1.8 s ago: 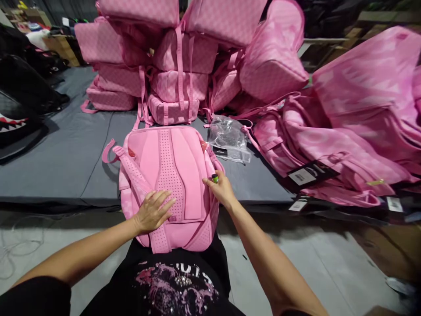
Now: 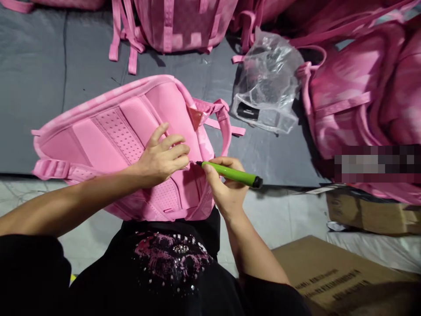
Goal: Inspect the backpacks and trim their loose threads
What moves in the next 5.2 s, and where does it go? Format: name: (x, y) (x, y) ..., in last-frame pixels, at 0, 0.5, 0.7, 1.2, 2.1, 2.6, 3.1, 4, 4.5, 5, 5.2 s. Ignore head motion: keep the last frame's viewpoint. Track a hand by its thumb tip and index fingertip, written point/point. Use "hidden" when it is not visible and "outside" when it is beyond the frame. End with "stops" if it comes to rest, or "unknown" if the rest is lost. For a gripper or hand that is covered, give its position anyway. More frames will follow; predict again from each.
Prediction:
pink camouflage backpack: (135, 147) (134, 146) (135, 145) (137, 147) (85, 287) (180, 277) (183, 218) (177, 189) (180, 183) (179, 185) (184, 186)
green thread-trimming pen: (230, 174) (225, 163) (224, 161) (226, 156) (276, 239) (214, 231) (210, 200) (200, 182) (201, 185) (187, 179) (193, 183)
left hand: (186, 162)/(183, 162) (183, 157)/(184, 161) (183, 157)/(184, 160) (187, 156)/(184, 158) (177, 224)/(159, 219) (161, 190)/(174, 169) (178, 167)/(196, 121) (180, 156)/(202, 125) (184, 164)/(203, 127) (182, 161)/(201, 127) (174, 165)/(200, 129)
right hand: (206, 163)/(210, 164) (202, 154)/(207, 158) (203, 152)/(208, 156) (202, 149)/(208, 154) (224, 222)/(227, 214) (189, 210)/(178, 205) (187, 195)/(181, 185) (189, 181)/(183, 177) (190, 182)/(186, 176) (177, 179)/(178, 172) (178, 179)/(178, 172)

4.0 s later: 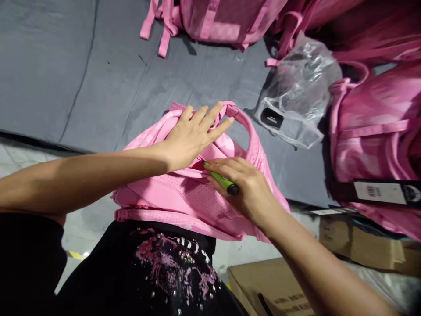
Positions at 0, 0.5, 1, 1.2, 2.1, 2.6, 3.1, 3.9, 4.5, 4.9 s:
pink camouflage backpack: (197, 180) (200, 175) (199, 175) (206, 177) (212, 187) (211, 182) (216, 185) (221, 186) (226, 186) (223, 185)
green thread-trimming pen: (220, 178) (221, 181) (206, 173) (213, 177) (198, 172) (198, 172) (193, 171) (199, 173) (199, 173) (189, 169)
left hand: (200, 148)/(232, 119) (202, 158)/(232, 121) (201, 154)/(230, 121) (192, 157)/(231, 122) (166, 148)/(205, 105) (164, 144)/(205, 105) (162, 142)/(204, 105) (168, 153)/(206, 104) (160, 141)/(202, 108) (160, 138)/(204, 108)
right hand: (208, 175)/(202, 170) (209, 176)/(205, 169) (195, 171)/(197, 164) (197, 171)/(198, 164) (186, 169)/(186, 161) (187, 169)/(184, 160) (181, 166)/(178, 157) (189, 167)/(187, 160) (191, 167)/(185, 164) (174, 162)/(168, 157)

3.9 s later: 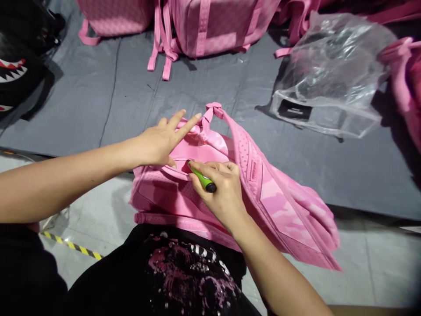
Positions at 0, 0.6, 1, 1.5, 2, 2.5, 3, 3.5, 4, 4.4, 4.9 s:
pink camouflage backpack: (227, 191) (235, 191) (231, 190) (206, 197) (214, 190) (198, 199) (174, 229) (174, 229) (174, 229) (160, 220) (169, 199)
green thread-trimming pen: (202, 178) (201, 179) (192, 175) (332, 135) (353, 130) (386, 122) (260, 224) (327, 168) (364, 116) (242, 177) (192, 177)
small black and pink tag: hidden hidden hidden hidden hidden (306, 125) (222, 165) (263, 152) (299, 142) stops
small black and pink tag: hidden hidden hidden hidden hidden hidden hidden (160, 179) (171, 172) (199, 159) (180, 172)
left hand: (174, 162)/(201, 114) (166, 152)/(199, 118) (166, 149)/(201, 118) (164, 149)/(195, 123) (161, 149)/(195, 122) (169, 153)/(194, 120) (181, 175)/(206, 186) (158, 171)/(173, 177) (149, 166)/(166, 171) (159, 180)/(149, 159) (161, 180)/(142, 150)
right hand: (192, 173)/(188, 166) (193, 173)/(187, 170) (177, 170)/(171, 165) (322, 135)/(313, 123) (303, 119)/(294, 122) (347, 112)/(335, 130) (246, 192)/(205, 190) (270, 155)/(269, 160) (324, 104)/(313, 117) (228, 167)/(209, 173) (192, 175)/(184, 175)

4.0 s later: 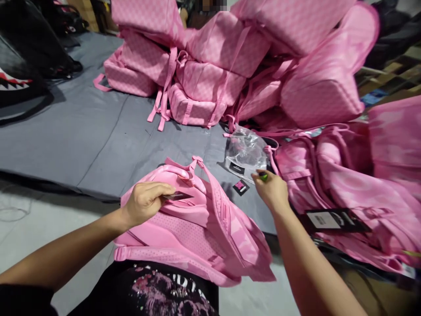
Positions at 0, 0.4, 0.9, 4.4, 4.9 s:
pink camouflage backpack: (191, 228) (178, 226) (173, 218) hidden hidden
green thread-trimming pen: (262, 176) (221, 200) (181, 204) outside outside
pink camouflage backpack: (398, 145) (398, 145) hidden outside outside
small black and pink tag: (178, 196) (196, 189) (172, 200) hidden hidden
left hand: (160, 191)/(175, 194) (165, 202)/(163, 185) (156, 205)/(149, 177) unknown
right hand: (249, 168)/(246, 173) (213, 195)/(203, 198) (181, 203)/(175, 202) outside outside

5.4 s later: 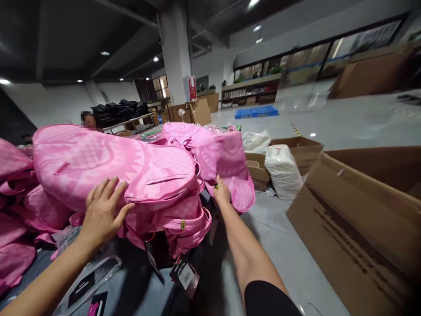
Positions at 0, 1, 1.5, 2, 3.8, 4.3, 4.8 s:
green thread-trimming pen: (216, 185) hidden hidden outside outside hidden outside
pink camouflage backpack: (222, 162) hidden hidden outside outside hidden outside

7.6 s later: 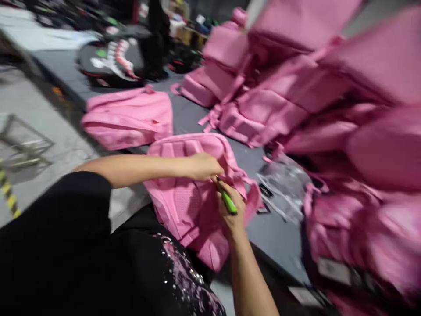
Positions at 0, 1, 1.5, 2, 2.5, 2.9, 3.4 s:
green thread-trimming pen: hidden (231, 185) (226, 189) (273, 171) (243, 165) stops

